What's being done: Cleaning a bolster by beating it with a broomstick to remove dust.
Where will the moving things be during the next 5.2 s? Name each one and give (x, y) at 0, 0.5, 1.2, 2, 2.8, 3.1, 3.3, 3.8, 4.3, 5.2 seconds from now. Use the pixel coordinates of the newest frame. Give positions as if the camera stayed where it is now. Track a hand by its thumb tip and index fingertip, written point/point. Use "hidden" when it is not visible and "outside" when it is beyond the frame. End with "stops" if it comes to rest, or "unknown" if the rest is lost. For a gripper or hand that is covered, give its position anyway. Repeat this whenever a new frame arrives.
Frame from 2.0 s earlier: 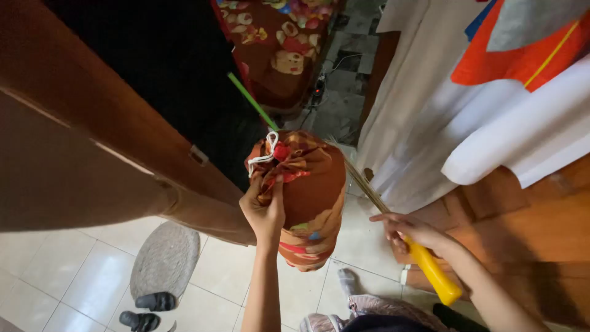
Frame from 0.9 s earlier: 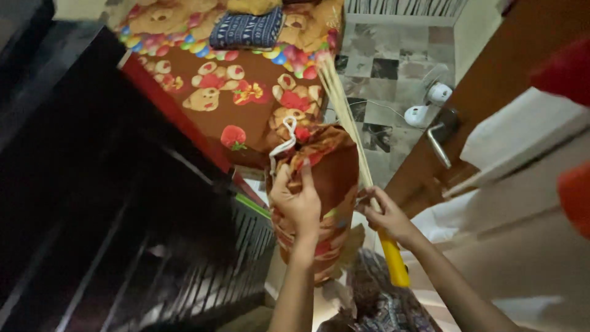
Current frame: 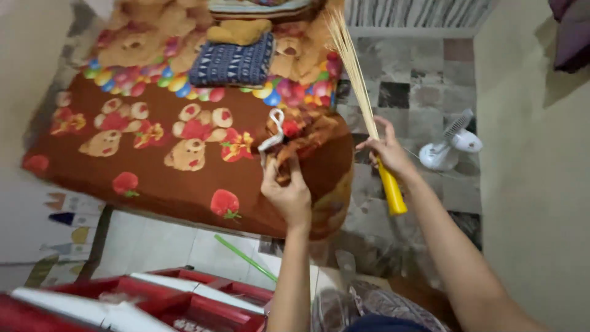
brown patterned bolster: (313, 171) (301, 131) (346, 95) (290, 65) (314, 140) (316, 143) (306, 132) (302, 86) (333, 142) (323, 127)
stick broom with yellow handle: (367, 115) (369, 105) (370, 42) (275, 27) (270, 108) (265, 111) (261, 90) (268, 42) (263, 124) (289, 140)
left hand: (292, 153)/(287, 149) (271, 113)/(267, 111) (337, 60)/(336, 58) (281, 78)/(280, 81) (300, 158)/(296, 162) (296, 169)/(294, 168) (281, 149)/(274, 148) (279, 98)/(275, 103) (317, 210)/(317, 205) (300, 139)/(294, 155)
right hand: (368, 141)/(371, 122) (379, 133)/(370, 129) (380, 73)/(376, 64) (303, 41)/(300, 46) (309, 111)/(306, 109) (310, 113)/(306, 113) (301, 101)/(297, 101) (293, 60)/(291, 60) (320, 109)/(313, 117) (326, 126)/(328, 135)

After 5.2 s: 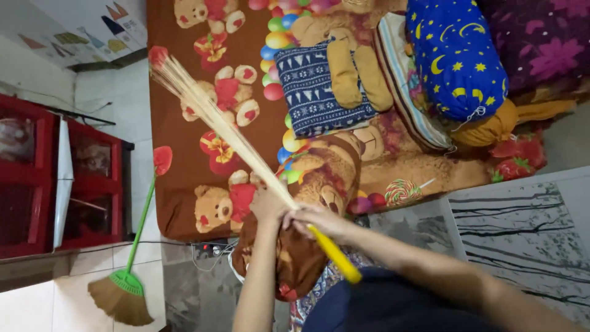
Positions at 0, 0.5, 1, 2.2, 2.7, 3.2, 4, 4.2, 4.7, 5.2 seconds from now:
brown patterned bolster: (304, 203) (299, 208) (310, 217) (272, 199) (284, 205) (279, 201) (284, 191) (283, 188) (280, 190) (280, 193)
stick broom with yellow handle: (263, 171) (412, 181) (356, 158) (268, 146) (296, 156) (323, 133) (356, 136) (376, 123) (370, 125) (356, 139)
left hand: (285, 177)/(273, 173) (274, 182)/(254, 196) (284, 185)/(271, 194) (276, 232)/(256, 241) (259, 172)/(268, 173) (265, 150)/(267, 155) (263, 153)/(262, 153) (257, 153)/(255, 158) (252, 154)/(259, 149) (255, 153)/(265, 158)
right hand: (292, 212)/(284, 215) (415, 193)/(418, 193) (359, 165)/(357, 181) (310, 172)/(303, 157) (337, 173)/(330, 163) (362, 155)/(357, 147) (388, 158)/(387, 154) (396, 147)/(395, 140) (393, 146)/(392, 142) (380, 160)/(376, 158)

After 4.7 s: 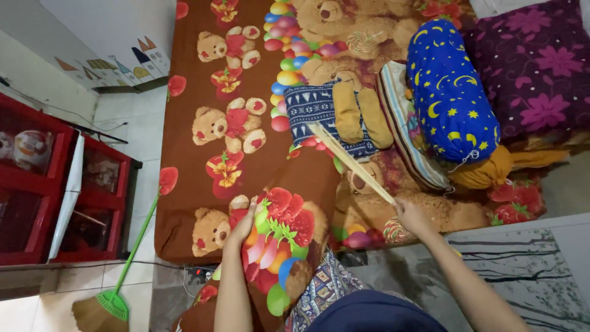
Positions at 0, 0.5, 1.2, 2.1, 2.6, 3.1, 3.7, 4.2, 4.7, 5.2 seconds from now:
stick broom with yellow handle: (371, 181) (356, 192) (383, 200) (390, 185) (389, 189) (380, 193) (391, 192) (377, 192) (361, 203) (347, 215)
left hand: (254, 202)/(261, 196) (257, 200)/(266, 205) (264, 199)/(264, 199) (268, 201)/(259, 203) (268, 203)/(262, 202) (267, 200)/(262, 199) (267, 202)/(255, 209) (264, 203)/(259, 211) (262, 203)/(257, 208) (260, 200)/(259, 201)
right hand: (392, 203)/(391, 199) (379, 216)/(375, 213) (388, 227)/(382, 237) (397, 197)/(392, 182) (399, 201)/(396, 189) (397, 210)/(393, 198) (403, 206)/(398, 192) (393, 206)/(392, 196) (381, 219)/(376, 210) (371, 231)/(366, 220)

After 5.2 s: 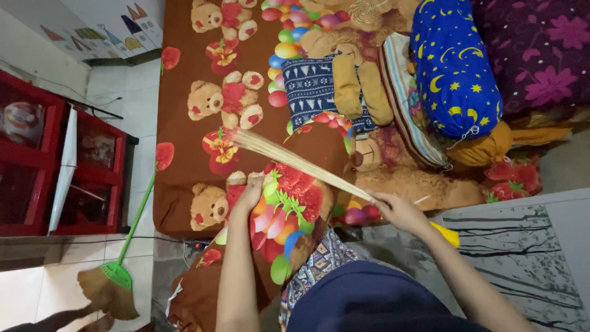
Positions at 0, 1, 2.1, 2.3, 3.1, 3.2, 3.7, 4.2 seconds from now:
stick broom with yellow handle: (348, 187) (381, 171) (379, 162) (337, 181) (371, 169) (384, 165) (369, 174) (351, 182)
left hand: (261, 172)/(260, 174) (263, 174)/(259, 177) (260, 175)/(250, 186) (259, 175)/(252, 183) (262, 175)/(257, 179) (261, 175)/(257, 177) stops
right hand: (372, 203)/(367, 192) (397, 189)/(396, 177) (388, 173)/(388, 164) (365, 194)/(360, 184) (389, 182)/(385, 174) (398, 178)/(397, 171) (386, 189)/(384, 182) (379, 203)/(374, 192)

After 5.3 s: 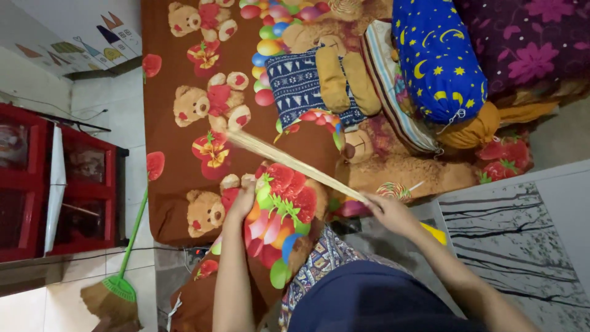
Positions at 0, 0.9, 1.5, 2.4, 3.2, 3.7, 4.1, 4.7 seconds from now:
brown patterned bolster: (277, 218) (287, 228) (287, 227) (284, 223) (281, 220) (273, 214) stops
stick broom with yellow handle: (339, 187) (386, 146) (397, 147) (346, 172) (372, 158) (337, 177) (352, 162) (343, 163)
left hand: (253, 177)/(256, 181) (287, 189)/(266, 187) (288, 187)/(267, 192) (278, 184)/(261, 189) (260, 184)/(254, 190) (247, 184)/(257, 190) (248, 186)/(258, 196) (245, 188)/(252, 198)
right hand: (370, 201)/(368, 190) (401, 158)/(396, 150) (407, 156)/(405, 147) (378, 181)/(374, 171) (390, 172)/(388, 164) (374, 200)/(369, 190) (380, 191)/(378, 182) (376, 194)/(372, 183)

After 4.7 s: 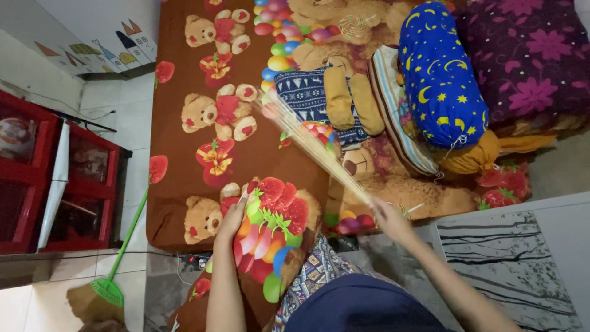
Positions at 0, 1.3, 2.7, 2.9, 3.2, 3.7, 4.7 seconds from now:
stick broom with yellow handle: (343, 177) (331, 190) (334, 184) (373, 176) (322, 198) (339, 175) (371, 175)
right hand: (373, 209)/(370, 198) (367, 214)/(363, 201) (370, 210)/(367, 202) (388, 197)/(388, 194) (363, 216)/(357, 208) (367, 205)/(367, 197) (387, 197)/(386, 191)

